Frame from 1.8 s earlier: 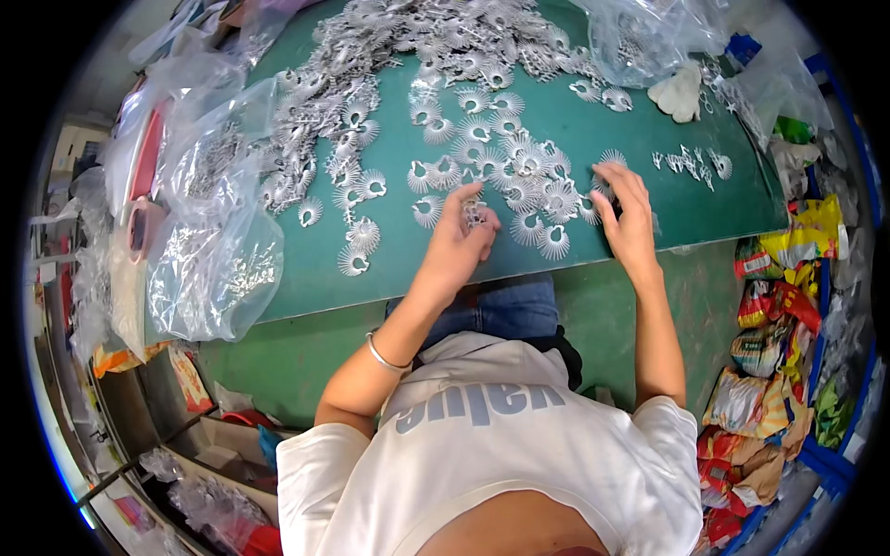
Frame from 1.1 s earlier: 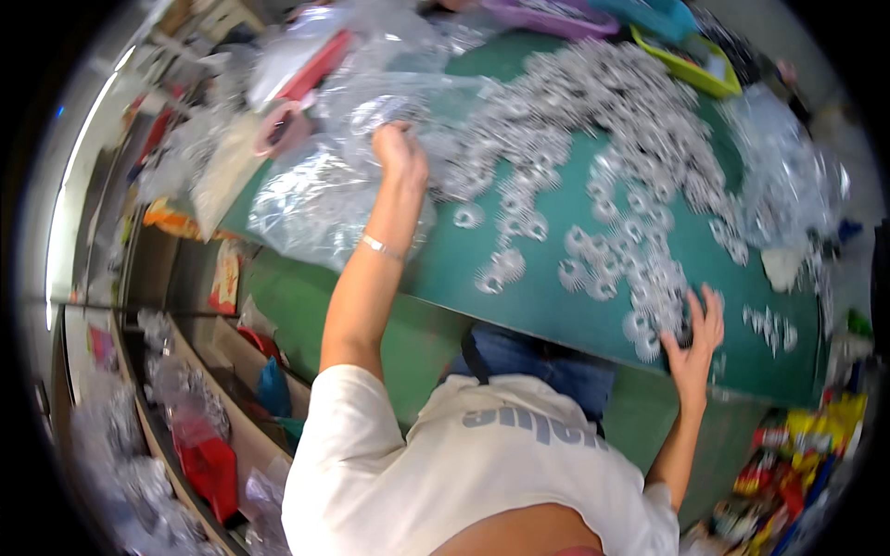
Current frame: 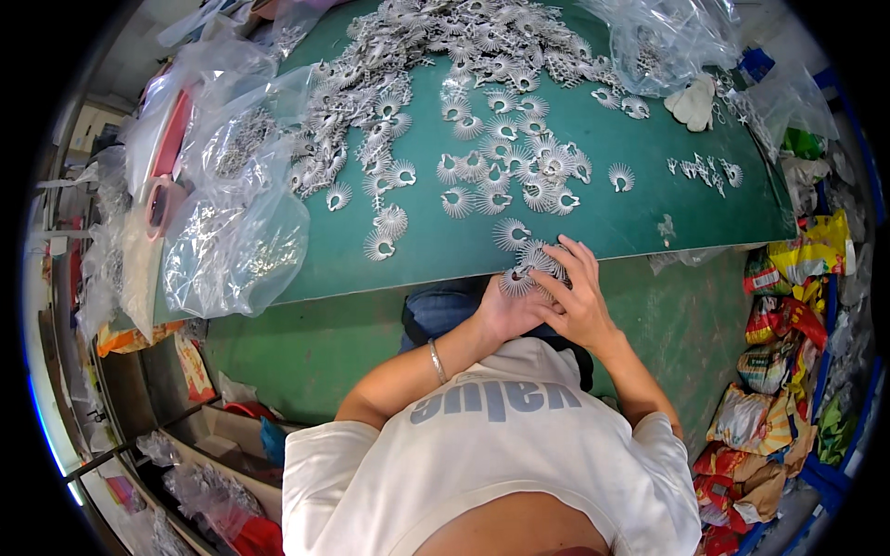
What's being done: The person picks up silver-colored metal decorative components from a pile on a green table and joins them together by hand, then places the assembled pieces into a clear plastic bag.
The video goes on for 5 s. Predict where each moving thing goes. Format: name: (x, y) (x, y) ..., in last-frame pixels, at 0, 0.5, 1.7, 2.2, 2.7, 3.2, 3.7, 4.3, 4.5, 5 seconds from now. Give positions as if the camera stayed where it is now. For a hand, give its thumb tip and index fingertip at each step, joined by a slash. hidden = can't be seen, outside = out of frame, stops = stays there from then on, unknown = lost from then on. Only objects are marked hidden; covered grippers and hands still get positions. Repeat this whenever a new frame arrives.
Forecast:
bunch of silver fan-shaped pieces: (528, 261) (495, 277) (251, 265) hidden hidden hidden hidden hidden hidden hidden
small stack of silver fan-shaped pieces: hidden hidden hidden hidden hidden hidden (453, 89) (431, 151) (468, 158) (530, 143)
left hand: (519, 260)/(550, 254) (492, 256)/(524, 247) (249, 265)/(245, 243) (199, 242)/(193, 259) (368, 232)/(352, 212) (412, 253)/(394, 219) (401, 173)/(379, 133) (417, 210)/(402, 169) (438, 229)/(423, 183) (402, 219)/(401, 210)
right hand: (541, 304)/(538, 275) (509, 287)/(504, 241) (273, 247)/(246, 217) (315, 151)/(316, 152) (405, 187)/(401, 180) (631, 67)/(628, 77) (468, 107)/(460, 75) (433, 176)/(412, 137) (457, 176)/(450, 148) (533, 127)/(518, 124)

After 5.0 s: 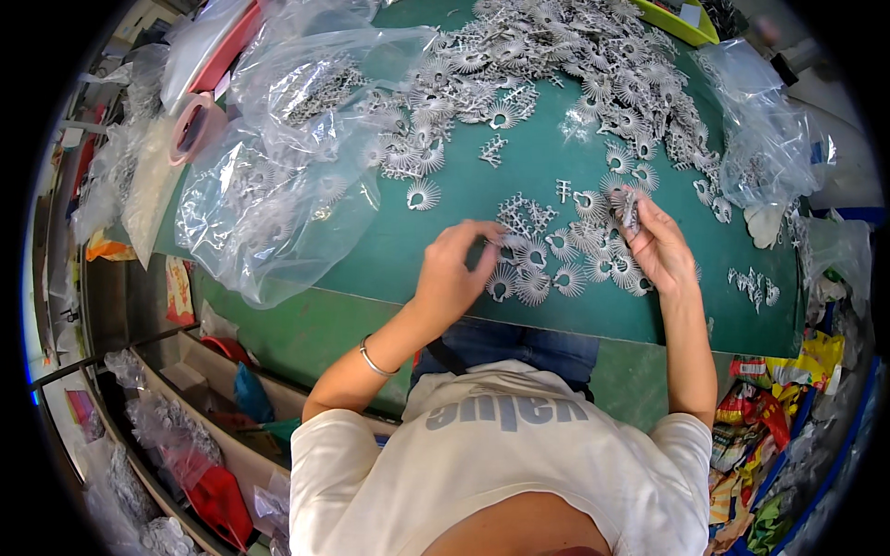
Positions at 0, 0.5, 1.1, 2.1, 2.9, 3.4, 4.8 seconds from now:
silver fan-shaped ornament: (509, 246) (501, 255) (519, 248) (552, 275) (544, 280) (531, 297) (500, 320)
small stack of silver fan-shaped pieces: (629, 211) (632, 226) (655, 242) (591, 302) (581, 313) hidden hidden
left hand: (487, 245)/(492, 238) (491, 233)/(503, 234) (523, 249)/(528, 232) (547, 271)/(550, 262) (541, 269)/(555, 275) (534, 287)/(540, 280) (519, 284)/(527, 290)
right hand: (639, 199)/(622, 186) (619, 233)/(625, 196) (644, 235)/(647, 211) (575, 264)/(571, 267) (563, 297)/(574, 285) (560, 325)/(578, 317) (588, 234)/(605, 230)

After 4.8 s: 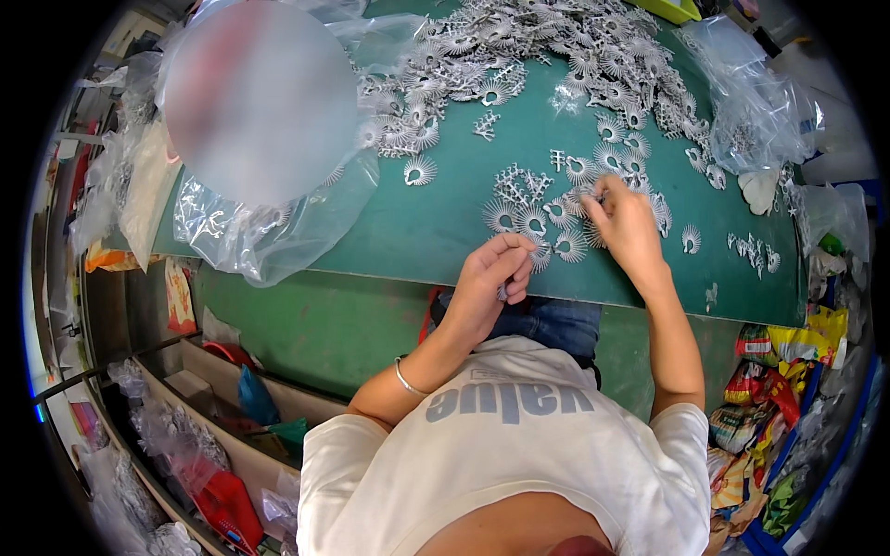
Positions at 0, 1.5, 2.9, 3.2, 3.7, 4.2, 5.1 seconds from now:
silver fan-shaped ornament: (503, 288) hidden hidden hidden hidden (470, 196) hidden
cluster of silver branch-shaped pieces: (521, 183) (506, 194) (496, 230) (496, 213) (426, 158) hidden hidden
left hand: (520, 250)/(528, 256) (495, 244)/(505, 229) (487, 237)/(502, 227) (503, 227)/(509, 212) (436, 159)/(441, 153) (460, 146)/(480, 131) (511, 217)/(508, 193)
right hand: (584, 201)/(602, 197) (526, 173)/(535, 163) (542, 193)/(543, 186) (520, 220)/(516, 212) (528, 224)/(521, 210) (560, 195)/(547, 191) (610, 204)/(608, 182)

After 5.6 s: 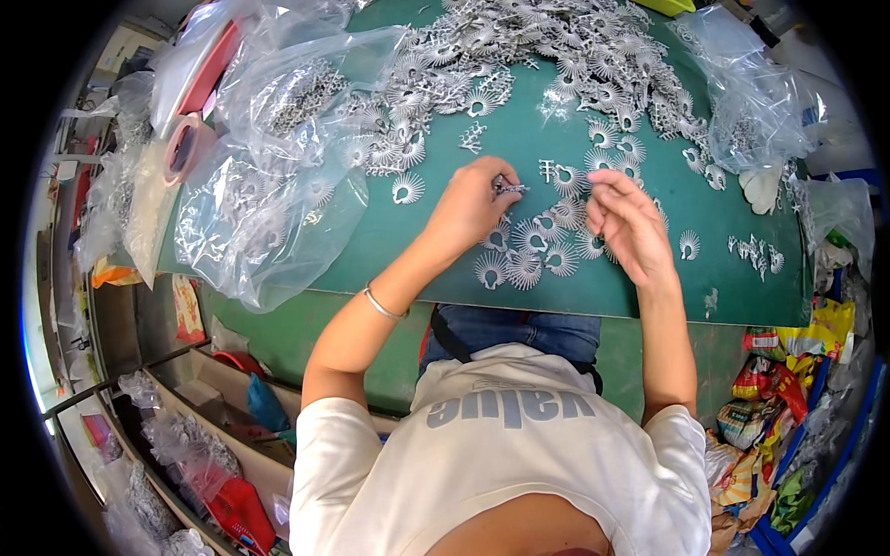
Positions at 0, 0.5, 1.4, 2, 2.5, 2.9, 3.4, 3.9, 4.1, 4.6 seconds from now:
handful of silver branch-shaped pieces: hidden (552, 169) (622, 255) (645, 228) (617, 189) hidden hidden hidden (627, 215) (612, 225)
left hand: (513, 199)/(513, 181) (503, 215)/(506, 192) (546, 226)/(560, 207) (554, 214)/(567, 204) (531, 194)/(537, 186) (525, 192)/(533, 184) (521, 252)/(539, 240) (528, 232)/(534, 210) (507, 233)/(513, 210) (578, 245)/(577, 226)
right hand: (600, 190)/(584, 177) (550, 179)/(551, 164) (624, 224)/(611, 237) (623, 223)/(628, 215) (620, 198)/(621, 182) (601, 264)/(596, 230) (641, 235)/(653, 215) (588, 231)/(597, 217) (605, 216)/(609, 203) (627, 199)/(595, 196)

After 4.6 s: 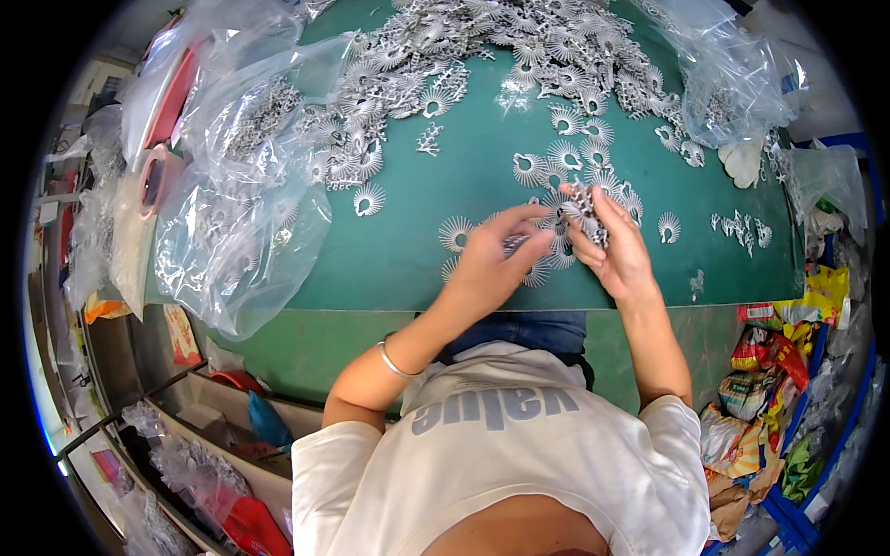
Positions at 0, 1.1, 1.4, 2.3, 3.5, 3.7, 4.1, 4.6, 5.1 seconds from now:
silver fan-shaped ornament: (515, 245) (515, 240) (500, 221) (475, 219) (334, 152) (408, 207) (432, 248) (418, 236) (404, 223)
handful of silver branch-shaped pieces: (584, 215) (592, 242) (593, 199) (584, 249) (564, 246) (594, 239) (568, 226) (529, 208) (487, 191)
silver branch-shaped piece: (428, 139) (428, 139) (428, 139) (428, 139) (428, 139) (428, 139) (428, 139) (445, 170) (433, 202)
left hand: (548, 240)/(546, 220) (544, 231)/(546, 205) (532, 212)/(527, 190) (508, 208)/(516, 204) (306, 125)/(322, 113) (390, 172)/(413, 170) (423, 213)/(439, 195) (436, 200)/(443, 183) (430, 206)/(426, 187)
right hand: (598, 188)/(564, 187) (564, 222)/(579, 212) (599, 187)/(584, 199) (563, 258)/(573, 235) (574, 244)/(568, 240) (600, 207)/(579, 214) (466, 143)/(453, 124) (475, 173)/(472, 165) (453, 196)/(454, 191)

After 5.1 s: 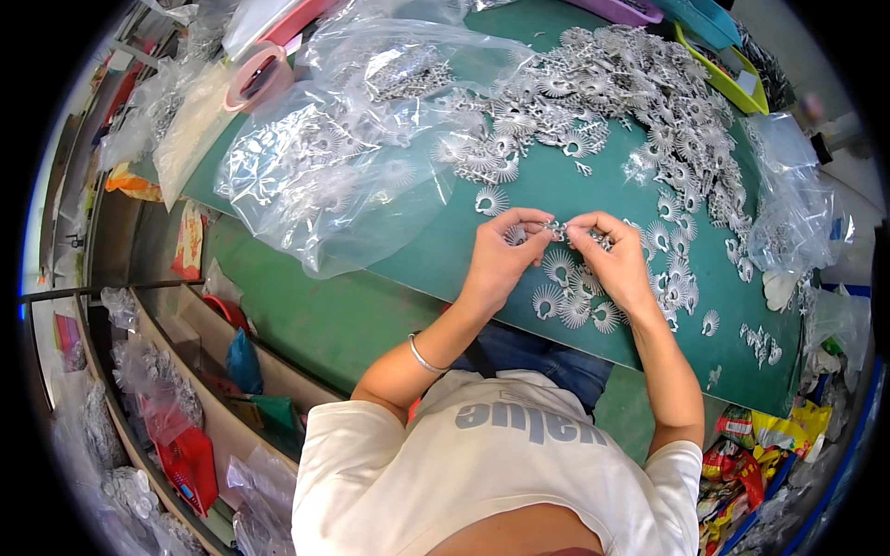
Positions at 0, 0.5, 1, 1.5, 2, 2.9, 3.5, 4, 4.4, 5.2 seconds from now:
silver fan-shaped ornament: (516, 235) (487, 253) (496, 262) (502, 265) (511, 271) (526, 281) (521, 273) (508, 275) (489, 270) hidden
handful of silver branch-shaped pieces: (599, 239) (564, 130) (606, 178) (619, 212) (643, 241) (586, 257) (715, 251) (775, 250) hidden hidden
left hand: (547, 231)/(547, 213) (517, 243)/(523, 228) (522, 253)/(533, 240) (528, 254)/(541, 246) unknown
right hand: (572, 232)/(570, 227) (555, 96)/(533, 104) (620, 148)/(585, 145) (632, 224)/(608, 172) (663, 230)/(636, 200) (596, 257)/(596, 243) (608, 259)/(608, 245) (784, 244)/(774, 231) (772, 248)/(771, 234) (635, 322)/(663, 284)

